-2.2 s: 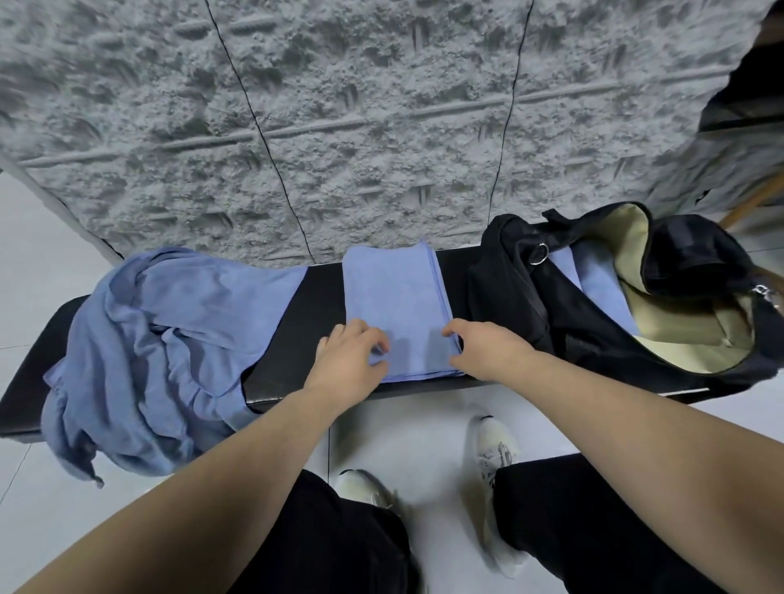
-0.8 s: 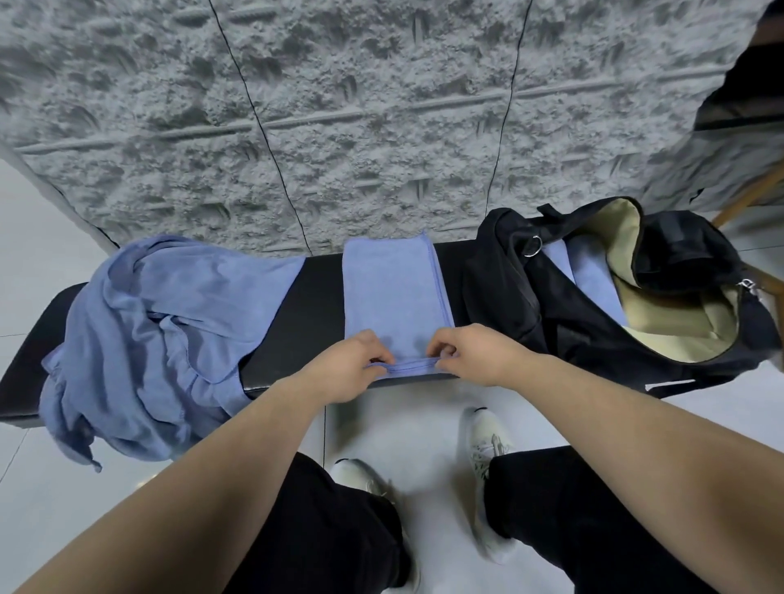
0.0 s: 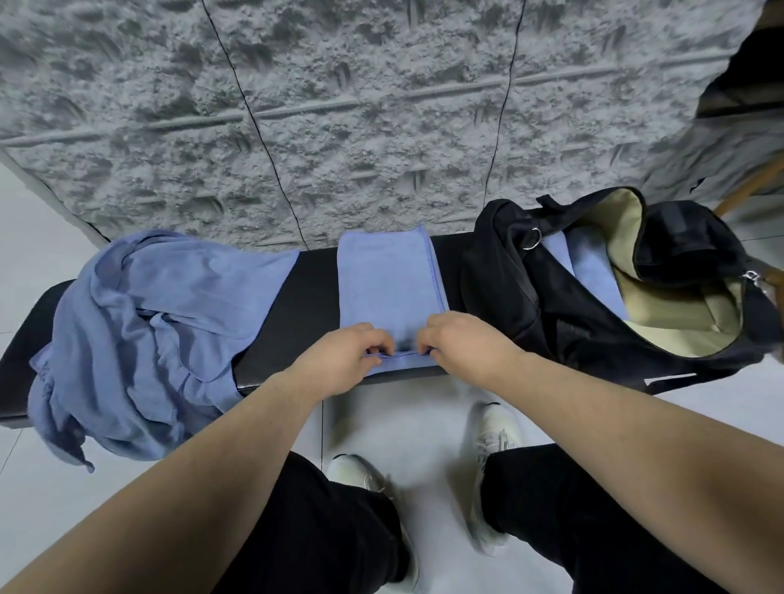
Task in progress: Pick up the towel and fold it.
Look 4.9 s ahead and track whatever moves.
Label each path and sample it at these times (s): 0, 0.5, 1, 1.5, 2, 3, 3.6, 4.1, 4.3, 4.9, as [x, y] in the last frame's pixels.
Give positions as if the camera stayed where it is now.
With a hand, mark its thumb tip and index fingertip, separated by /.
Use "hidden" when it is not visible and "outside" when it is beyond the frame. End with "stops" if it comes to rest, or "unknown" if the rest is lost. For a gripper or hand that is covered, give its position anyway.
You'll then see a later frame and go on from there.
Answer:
left hand: [379, 355]/[390, 354] [380, 356]/[385, 361] [376, 344]/[385, 346] [376, 352]/[383, 357] [376, 349]/[375, 357] [370, 363]/[373, 362] [375, 352]/[380, 355] [368, 346]/[380, 342] [368, 339]/[382, 334] [361, 338]/[377, 334]
right hand: [437, 344]/[422, 348] [427, 357]/[430, 348] [438, 341]/[429, 343] [435, 342]/[431, 348] [434, 336]/[419, 330] [455, 365]/[445, 353] [433, 357]/[423, 353] [429, 344]/[417, 344] [427, 338]/[410, 331] [427, 362]/[418, 344]

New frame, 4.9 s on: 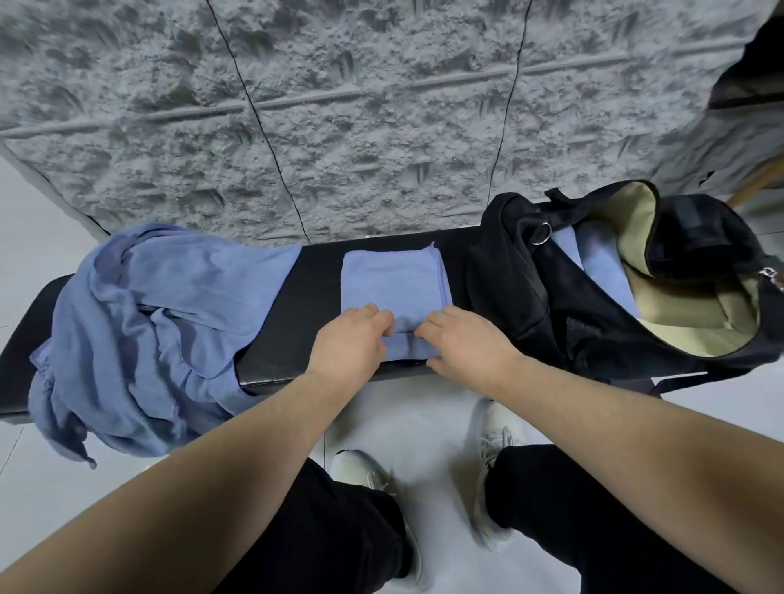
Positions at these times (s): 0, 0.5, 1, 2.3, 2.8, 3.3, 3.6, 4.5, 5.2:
blue towel: [397, 306] [397, 303] [406, 313] [411, 320] [409, 322] [409, 318] [411, 318] [408, 334] [410, 329]
left hand: [365, 335]/[382, 331] [383, 347]/[383, 336] [391, 351]/[391, 345] [401, 359]/[408, 344] [397, 350]/[408, 340] [393, 341]/[403, 340] [398, 355]/[410, 325] [394, 345]/[405, 348] [402, 346]/[403, 336]
right hand: [433, 359]/[424, 340] [429, 339]/[423, 343] [426, 349]/[422, 346] [426, 354]/[416, 347] [426, 346]/[411, 335] [424, 354]/[409, 333] [424, 346]/[412, 328] [430, 351]/[419, 335] [426, 345]/[417, 318]

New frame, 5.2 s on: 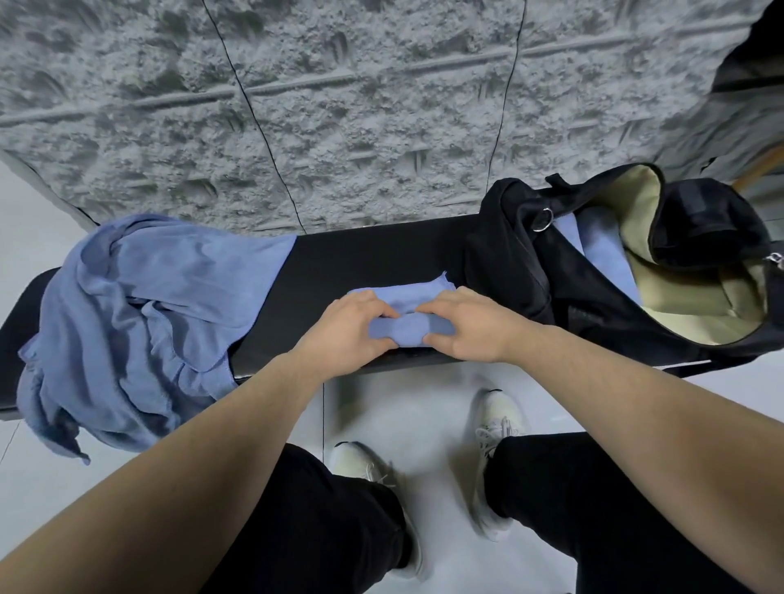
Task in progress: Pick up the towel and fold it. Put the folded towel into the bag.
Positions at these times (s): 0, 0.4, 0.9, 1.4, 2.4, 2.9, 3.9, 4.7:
blue towel: [408, 320] [407, 318] [411, 331] [413, 327] [413, 312] [405, 297] [543, 265] [724, 288]
left hand: [399, 337]/[401, 327] [395, 328]/[401, 312] [397, 346]/[400, 318] [391, 335]/[397, 325] [379, 329]/[389, 300] [380, 286]/[388, 256] [547, 217]/[518, 213] [674, 226]/[693, 236]
right hand: [425, 336]/[415, 308] [428, 335]/[411, 307] [428, 343]/[428, 340] [426, 346]/[416, 309] [429, 334]/[417, 282] [412, 308]/[416, 267] [532, 225]/[547, 185] [715, 261]/[735, 280]

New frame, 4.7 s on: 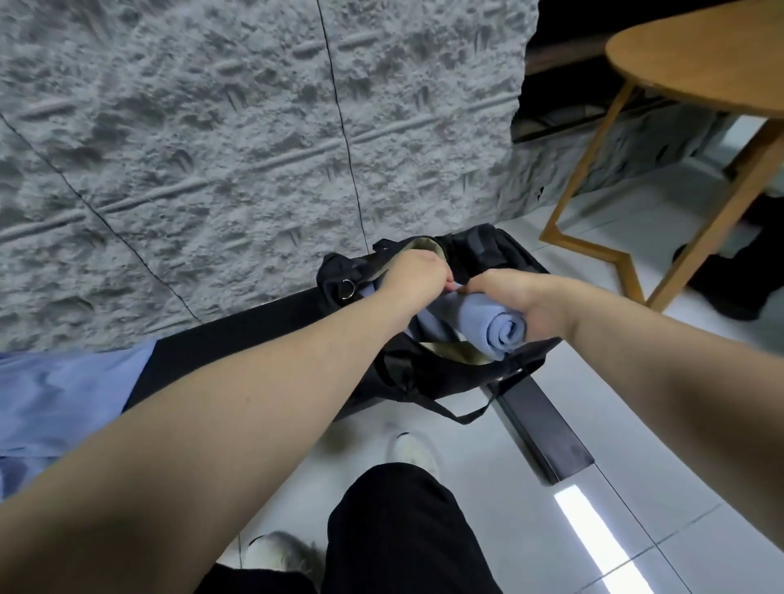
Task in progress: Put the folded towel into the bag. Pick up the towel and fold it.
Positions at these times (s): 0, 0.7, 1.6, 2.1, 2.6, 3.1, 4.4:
blue towel: [475, 318] [473, 310] [471, 270] [461, 300] [463, 307] [465, 310] [450, 298]
left hand: [436, 277]/[453, 281] [427, 253]/[441, 208] [433, 312]/[446, 294] [428, 310]/[437, 300] [426, 317]/[458, 283] [427, 314]/[459, 288] [109, 455]/[117, 427]
right hand: [469, 297]/[475, 312] [463, 282]/[468, 298] [470, 268]/[482, 240] [458, 293]/[462, 266] [458, 302]/[461, 286] [459, 288]/[468, 264] [184, 416]/[188, 438]

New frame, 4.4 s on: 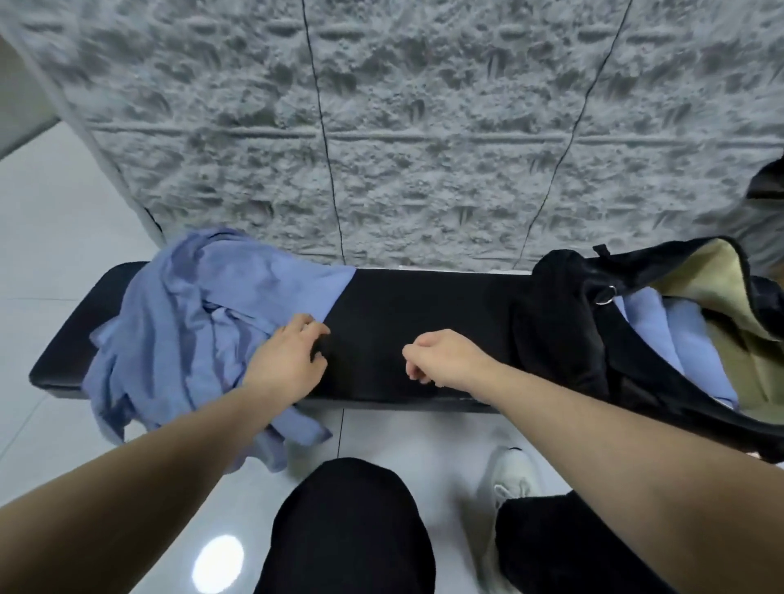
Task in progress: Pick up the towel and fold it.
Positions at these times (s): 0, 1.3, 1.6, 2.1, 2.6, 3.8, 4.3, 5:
blue towel: [245, 300] [312, 330] [338, 340] [414, 333] [447, 284] [428, 319] [459, 360] [455, 249]
left hand: [317, 355]/[325, 333] [377, 358]/[383, 342] [350, 353]/[348, 306] [402, 337]/[414, 308] [494, 318]/[489, 266] [500, 288]/[468, 251] [452, 294]/[412, 307] [397, 59]/[415, 54]
right hand: [412, 352]/[410, 374] [405, 323]/[394, 314] [438, 322]/[427, 321] [476, 297]/[467, 294] [534, 271]/[499, 261] [550, 259]/[523, 262] [535, 366]/[542, 346] [517, 112]/[503, 102]

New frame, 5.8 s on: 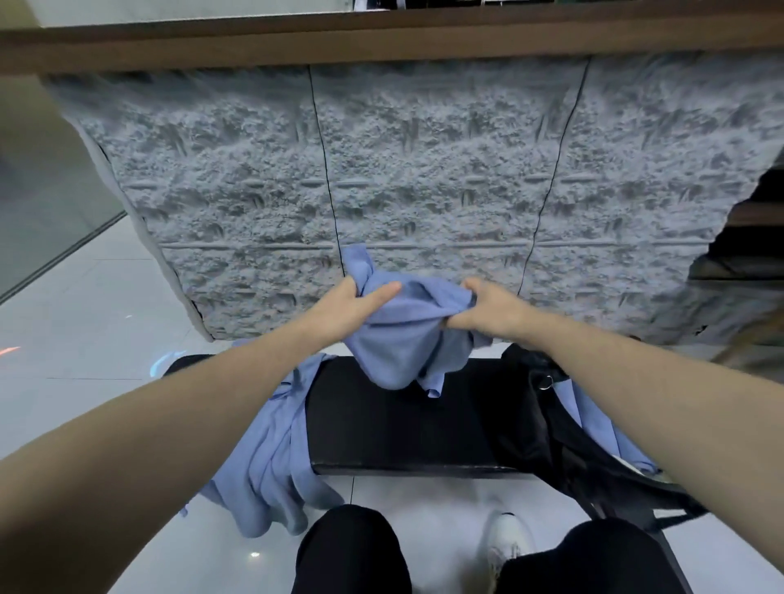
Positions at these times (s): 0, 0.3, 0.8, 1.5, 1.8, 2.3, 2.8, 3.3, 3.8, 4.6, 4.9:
blue towel: [408, 327] [413, 393] [438, 438] [439, 439] [423, 412] [426, 424] [421, 427] [422, 428] [420, 419] [420, 429] [420, 430]
left hand: [402, 282]/[373, 308] [401, 348]/[387, 381] [392, 367]/[392, 376] [353, 374]/[358, 392] [355, 340]/[371, 354] [403, 359]/[396, 363] [366, 385]/[373, 374] [357, 389]/[371, 377] [349, 361]/[354, 378] [366, 378]/[357, 385] [359, 376]/[359, 384]
right hand: [441, 323]/[461, 305] [456, 401]/[469, 373] [474, 403]/[476, 441] [496, 409]/[509, 415] [493, 380]/[484, 364] [444, 367]/[453, 378] [463, 385]/[458, 387] [465, 380]/[472, 390] [460, 351]/[456, 349] [451, 385]/[450, 384] [459, 385]/[454, 382]

